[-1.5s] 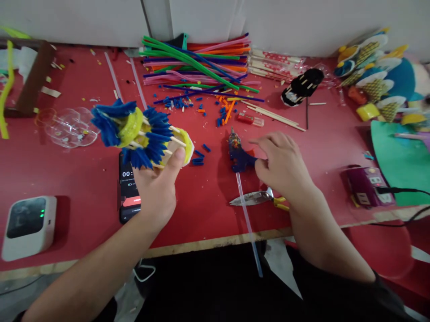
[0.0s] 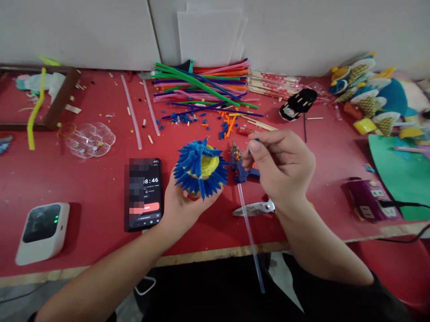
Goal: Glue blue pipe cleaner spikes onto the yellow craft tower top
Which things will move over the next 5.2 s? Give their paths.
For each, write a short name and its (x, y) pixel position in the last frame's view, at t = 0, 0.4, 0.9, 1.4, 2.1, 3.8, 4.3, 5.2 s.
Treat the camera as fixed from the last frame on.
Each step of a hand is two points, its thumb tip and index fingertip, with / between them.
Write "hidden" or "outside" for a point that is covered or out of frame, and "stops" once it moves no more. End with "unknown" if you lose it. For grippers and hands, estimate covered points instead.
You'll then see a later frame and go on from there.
blue and yellow craft tower: (200, 170) (203, 172) (209, 176) (212, 178) stops
short blue pipe cleaner piece: (257, 140) (268, 143) hidden hidden hidden (230, 165) (227, 168) (224, 170)
left hand: (222, 187)/(204, 175) (223, 189)/(206, 173) (224, 194)/(205, 169) (222, 197)/(208, 172) stops
right hand: (250, 144)/(248, 144) (261, 141)/(260, 146) (271, 154)/(269, 158) (241, 170)/(238, 175) (245, 171)/(238, 173) (239, 182)/(237, 178) (242, 190)/(227, 176) (241, 189)/(228, 182)

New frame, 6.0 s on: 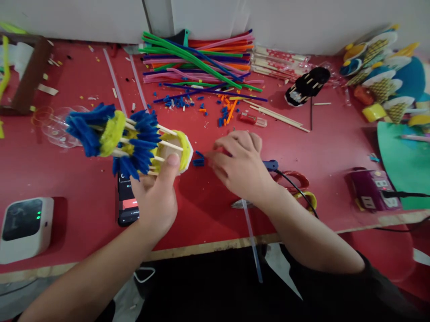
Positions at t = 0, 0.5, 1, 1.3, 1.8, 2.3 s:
blue and yellow craft tower: (174, 156) (145, 144) (160, 147) (162, 146) (169, 149) (187, 154)
short blue pipe cleaner piece: (200, 155) (204, 169) (209, 168) (217, 162) (234, 147) (254, 139)
right hand: (210, 159)/(206, 160) (207, 167)/(205, 172) (217, 166)/(205, 168) (214, 165)/(209, 168) (232, 148)/(229, 148) (248, 145)/(246, 138)

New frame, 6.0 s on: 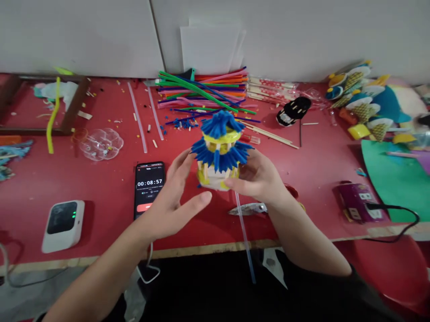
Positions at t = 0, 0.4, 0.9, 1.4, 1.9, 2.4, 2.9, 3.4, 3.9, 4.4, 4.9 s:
blue and yellow craft tower: (220, 152) (193, 142) (193, 145) (198, 145) stops
blue hot glue gun: (241, 172) (241, 172) (241, 172) (241, 172) (273, 164) (302, 158) stops
long blue pipe cleaner: hidden hidden hidden hidden hidden hidden hidden (347, 70) (265, 146) (257, 148) (242, 147)
short blue pipe cleaner piece: hidden (199, 185) (199, 185) (199, 185) (199, 185) (200, 181) (197, 199) (214, 191) (227, 202) (225, 205) (223, 206)
left hand: (204, 193)/(197, 156) (163, 182)/(133, 161) (163, 175)/(142, 159) (160, 178)/(139, 163) (168, 175)/(149, 160) (197, 184)/(201, 188) (201, 201)/(205, 199) (218, 191)/(217, 196) (232, 203)/(230, 204) (234, 209)/(231, 210) (232, 210)/(229, 211)
right hand: (219, 187)/(222, 152) (195, 168)/(203, 139) (190, 164)/(199, 146) (245, 183)/(237, 157) (283, 173)/(272, 167) (291, 148)/(273, 141) (216, 102)/(221, 95) (237, 141)/(240, 146) (229, 190)/(230, 195) (225, 196)/(229, 200) (221, 195)/(226, 202)

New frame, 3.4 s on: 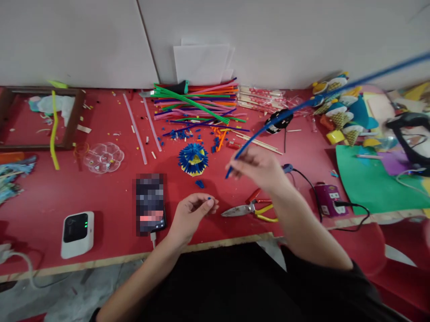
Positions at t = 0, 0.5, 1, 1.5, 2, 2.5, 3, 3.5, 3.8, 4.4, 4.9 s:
scissors with red and yellow handles: (251, 208) (251, 208) (251, 208) (251, 208) (251, 208) (253, 207) (260, 208) (276, 204) (263, 219) (255, 227) (255, 224)
long blue pipe cleaner: (316, 101) (253, 158) (246, 159) (234, 158) (224, 156) (215, 162) (217, 162) (215, 164) (216, 162) (226, 167) (227, 168)
short blue pipe cleaner piece: (210, 199) (221, 207) (220, 210) (218, 211) (215, 212) hidden hidden hidden hidden hidden hidden
left hand: (213, 199)/(212, 201) (226, 208)/(224, 207) (227, 213)/(225, 212) (226, 214)/(223, 213) (223, 216)/(220, 217) (219, 212)/(217, 212) (212, 209)/(207, 207) (211, 206)/(207, 205) (214, 209)/(207, 210) (215, 215)/(213, 210) (216, 218)/(217, 211)
right hand: (228, 158)/(231, 160) (222, 198)/(224, 200) (220, 203)/(223, 205) (216, 203)/(221, 206) (212, 203)/(215, 206) (271, 210)/(259, 206) (263, 213)/(266, 207) (278, 209)/(283, 204) (259, 227)/(270, 226) (249, 238)/(263, 234) (252, 234)/(262, 231)

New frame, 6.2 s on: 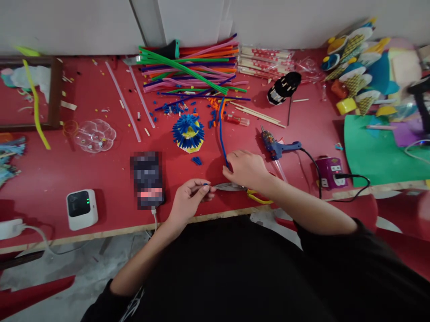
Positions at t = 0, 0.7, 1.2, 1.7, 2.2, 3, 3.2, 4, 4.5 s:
scissors with red and yellow handles: (245, 188) (245, 188) (245, 188) (244, 186) (249, 191) (253, 193) (252, 192) (251, 194) (244, 185)
long blue pipe cleaner: (221, 132) (214, 137) (216, 127) (213, 148) (231, 137) (226, 135) (237, 131) (230, 144) (222, 121)
short blue pipe cleaner piece: (206, 185) (212, 183) (215, 184) (211, 187) (210, 186) (209, 185) (212, 185) (211, 184) (202, 181)
left hand: (211, 184)/(207, 185) (219, 185)/(211, 186) (220, 187)/(213, 189) (214, 189)/(203, 186) (208, 188)/(199, 191) (209, 188)/(198, 192) (211, 188)/(201, 192) (211, 187)/(199, 190) (203, 183)/(202, 178)
right hand: (227, 166)/(228, 166) (213, 177)/(222, 181) (213, 179)/(220, 183) (241, 183)/(236, 183) (260, 193)/(259, 191) (250, 200)/(257, 194) (249, 199)/(256, 195) (247, 202)/(255, 197) (254, 193)/(256, 188)

